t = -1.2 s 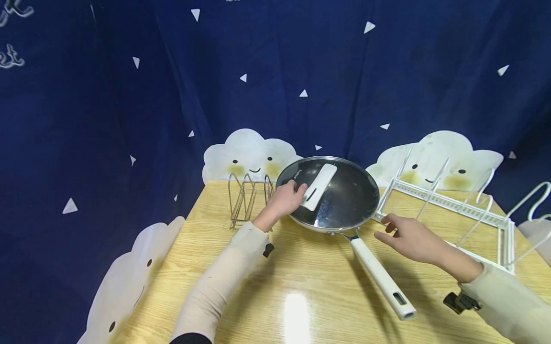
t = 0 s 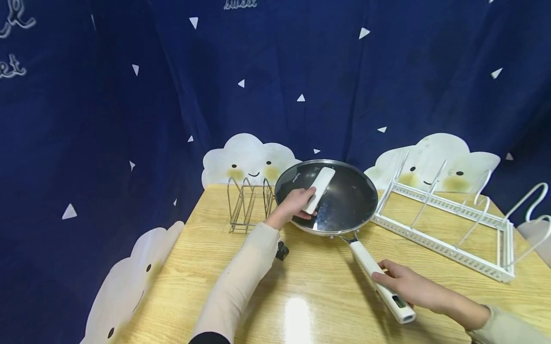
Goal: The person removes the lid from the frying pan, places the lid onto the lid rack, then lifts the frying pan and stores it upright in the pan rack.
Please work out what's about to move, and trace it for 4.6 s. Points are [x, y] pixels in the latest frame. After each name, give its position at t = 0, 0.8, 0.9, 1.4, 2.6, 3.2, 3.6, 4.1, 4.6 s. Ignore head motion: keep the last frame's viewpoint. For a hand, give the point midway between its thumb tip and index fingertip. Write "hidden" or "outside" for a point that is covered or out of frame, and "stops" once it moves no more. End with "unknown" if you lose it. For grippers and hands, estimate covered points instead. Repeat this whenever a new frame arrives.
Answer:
glass lid with white handle: [326, 196] [326, 195] [326, 196] [326, 195] [327, 191] [321, 171] [299, 162] [267, 149] [243, 142]
left hand: [317, 193] [324, 195] [324, 197] [323, 199] [323, 197] [316, 186] [298, 181] [273, 176] [257, 172]
right hand: [373, 272] [371, 270] [372, 276] [372, 278] [372, 277] [370, 273] [372, 252] [341, 231] [312, 215]

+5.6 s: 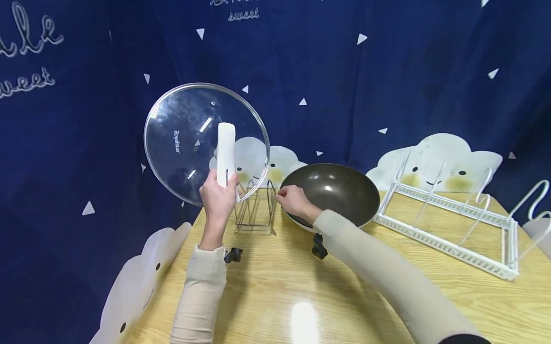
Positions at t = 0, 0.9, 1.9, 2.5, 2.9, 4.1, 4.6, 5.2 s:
glass lid with white handle: [207, 145] [208, 146] [222, 163] [225, 168] [226, 173] [232, 182] stops
left hand: [235, 174] [236, 177] [244, 188] [245, 192] [245, 195] stops

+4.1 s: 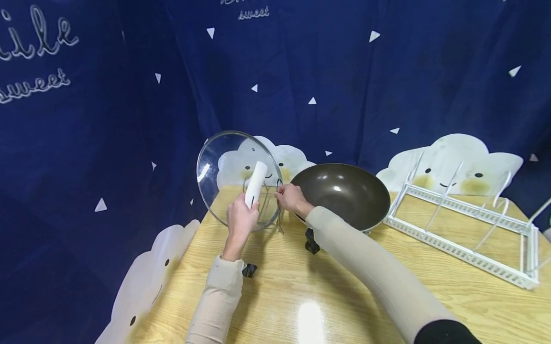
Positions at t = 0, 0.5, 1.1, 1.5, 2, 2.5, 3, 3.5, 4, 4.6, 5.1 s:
left hand: [257, 201] [254, 201] [254, 199] [256, 196] [258, 192] [261, 192] [259, 197] [257, 198] [257, 201] [252, 198] [264, 185]
right hand: [277, 197] [278, 196] [278, 197] [278, 197] [278, 197] [279, 197] [279, 197] [279, 197] [280, 196] [283, 198] [303, 188]

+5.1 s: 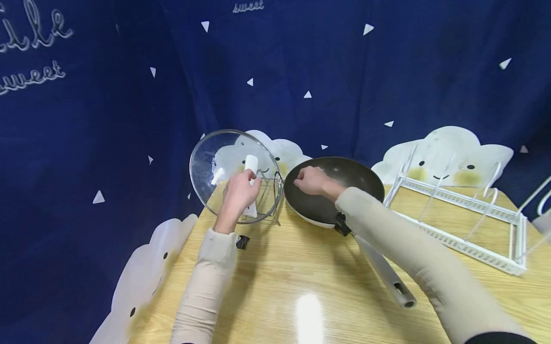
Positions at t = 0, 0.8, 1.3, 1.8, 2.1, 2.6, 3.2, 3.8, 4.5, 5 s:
left hand: [261, 178] [313, 210] [338, 229] [352, 232] [362, 236] [371, 239] [376, 235] [377, 237] [373, 237] [370, 237]
right hand: [299, 181] [349, 207] [366, 234] [378, 256] [383, 264] [383, 270] [379, 272] [378, 271] [370, 271] [364, 271]

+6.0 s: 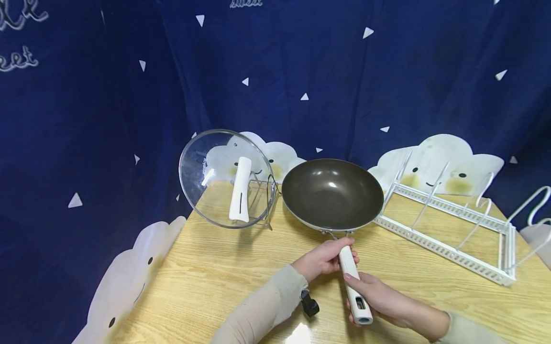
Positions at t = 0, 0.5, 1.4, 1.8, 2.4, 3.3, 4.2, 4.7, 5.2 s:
frying pan with white handle: [332, 198] [333, 197] [332, 197] [331, 198] [331, 198] [332, 189] [328, 171] [325, 157] [333, 146]
left hand: [357, 245] [353, 245] [349, 245] [353, 243] [355, 246] [355, 241] [355, 232] stops
right hand: [347, 279] [340, 278] [332, 273] [333, 272] [337, 283] [337, 283] [344, 285] [339, 277] [335, 275]

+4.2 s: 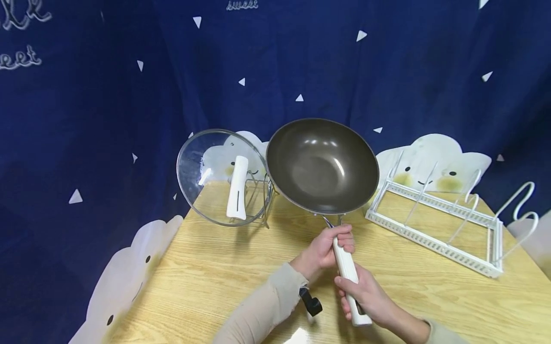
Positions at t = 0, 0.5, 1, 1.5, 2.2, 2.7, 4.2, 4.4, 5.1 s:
frying pan with white handle: [323, 169] [320, 156] [328, 145] [342, 134] [390, 121] [417, 127] [429, 148] [427, 153] [424, 161]
left hand: [349, 228] [348, 227] [351, 225] [363, 226] [390, 228] [401, 236] [413, 241] stops
right hand: [339, 279] [334, 271] [331, 269] [339, 270] [353, 268] [362, 269] [376, 270] stops

